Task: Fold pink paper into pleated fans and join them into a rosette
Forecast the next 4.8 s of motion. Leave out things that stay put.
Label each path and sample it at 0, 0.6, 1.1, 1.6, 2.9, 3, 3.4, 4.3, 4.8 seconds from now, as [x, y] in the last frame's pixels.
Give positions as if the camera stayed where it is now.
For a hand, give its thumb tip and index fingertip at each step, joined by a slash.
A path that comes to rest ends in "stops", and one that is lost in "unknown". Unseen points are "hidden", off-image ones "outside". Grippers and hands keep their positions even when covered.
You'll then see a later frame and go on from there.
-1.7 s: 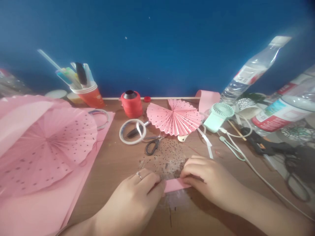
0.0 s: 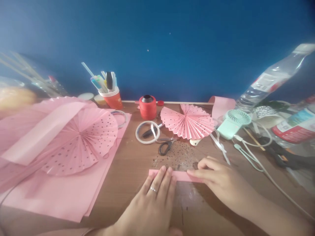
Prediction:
narrow folded pink paper strip: [183, 176] [188, 172] [193, 173] [189, 168] [190, 160] [186, 165] [184, 161] [184, 168] [187, 167]
left hand: [173, 220]/[176, 181] [175, 229]/[178, 177] [172, 219]/[176, 175] [184, 169]/[181, 169] [172, 158]/[168, 163] [173, 159]/[170, 163] [166, 155]/[159, 160] [172, 165]/[173, 170] [171, 170]/[173, 171]
right hand: [201, 174]/[189, 176] [201, 201]/[182, 178] [242, 199]/[223, 178] [200, 172]/[197, 171] [213, 150]/[206, 151] [202, 158]/[196, 152] [205, 159]/[201, 161] [199, 164]/[195, 167] [204, 167]/[196, 171]

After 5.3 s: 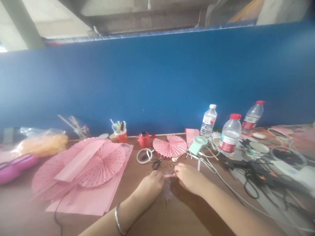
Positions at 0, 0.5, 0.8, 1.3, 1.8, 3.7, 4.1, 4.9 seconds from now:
narrow folded pink paper strip: [169, 176] [167, 177] [166, 177] [166, 178] [168, 178] [164, 177] [166, 172] [169, 192]
left hand: [159, 183]/[163, 182] [149, 181]/[153, 180] [150, 186]/[151, 184] [162, 182]/[163, 182] [160, 183]/[168, 177] [172, 176]/[171, 179] [167, 171]/[167, 177] [176, 169]/[180, 179]
right hand: [179, 175]/[180, 181] [180, 175]/[177, 180] [177, 177]/[177, 181] [169, 179]/[169, 180] [177, 184]/[172, 177] [177, 173]/[180, 178] [185, 161]/[186, 169] [178, 168]/[177, 171]

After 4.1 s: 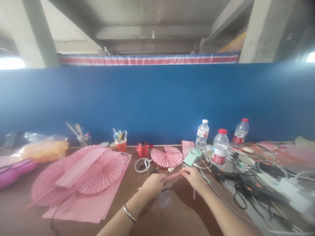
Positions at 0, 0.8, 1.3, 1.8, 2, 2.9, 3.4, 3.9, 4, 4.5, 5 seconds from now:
narrow folded pink paper strip: [163, 180] [165, 198] [161, 200] [158, 204] [157, 205] [161, 199] [163, 203] [159, 205] [159, 205] [153, 212] [153, 209]
left hand: [164, 179]/[164, 185] [172, 176]/[175, 186] [173, 178]/[173, 186] [172, 177]/[172, 190] [174, 178]/[172, 190] [173, 179]/[174, 183] [171, 177]/[176, 185] [175, 179]/[177, 188] [174, 178]/[175, 186] [175, 180]/[175, 189] [172, 180]/[171, 191]
right hand: [180, 170]/[181, 178] [174, 175]/[173, 178] [175, 170]/[172, 176] [172, 174]/[172, 178] [172, 174]/[173, 179] [178, 168]/[176, 176] [173, 176]/[174, 180] [176, 176]/[175, 182] [177, 173]/[174, 180] [174, 174]/[175, 182] [172, 175]/[174, 180]

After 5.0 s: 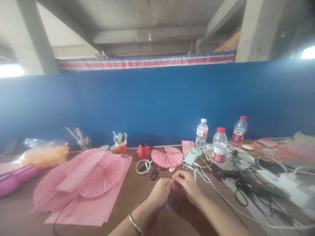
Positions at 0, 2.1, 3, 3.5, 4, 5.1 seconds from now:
narrow folded pink paper strip: [155, 210] [165, 176] stops
wide pink paper strip: [83, 170] hidden [172, 181] [171, 186] [173, 186] [177, 182]
right hand: [173, 175]/[175, 181] [186, 165]/[184, 163] [179, 175]/[176, 169] [177, 173]/[172, 169] unknown

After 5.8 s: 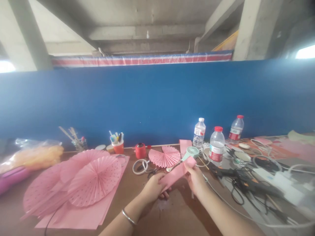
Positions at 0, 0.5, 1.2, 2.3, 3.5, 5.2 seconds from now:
wide pink paper strip: [175, 174] [170, 171] [170, 172] [170, 172] [170, 170] [158, 190]
left hand: [167, 183]/[170, 180] [155, 173]/[157, 164] [155, 174]/[158, 168] [155, 176]/[159, 168] [152, 169]/[151, 170] [135, 192]/[137, 199]
right hand: [185, 163]/[185, 164] [186, 163]/[186, 163] [186, 165]/[185, 165] [187, 164]/[186, 166] [187, 164]/[187, 164] [181, 191]/[180, 199]

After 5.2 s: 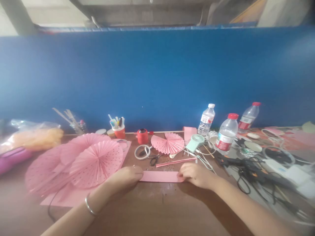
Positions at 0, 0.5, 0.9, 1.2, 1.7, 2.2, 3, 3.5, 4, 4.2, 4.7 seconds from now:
left hand: [136, 178]/[138, 183] [151, 183]/[162, 179] [148, 183]/[164, 179] [148, 183]/[164, 178] [155, 185]/[162, 183] [156, 186]/[167, 176] [140, 180]/[145, 172] [145, 177]/[145, 179] [151, 173]/[157, 169] [152, 172]/[156, 172] [155, 179]/[160, 179]
right hand: [184, 178]/[183, 185] [179, 180]/[176, 180] [181, 173]/[181, 180] [183, 176]/[177, 176] [172, 176]/[165, 169] [170, 192]/[163, 172] [180, 182]/[176, 174] [182, 169]/[183, 173] [175, 171]/[174, 170] [176, 171]/[170, 167] [173, 177]/[169, 177]

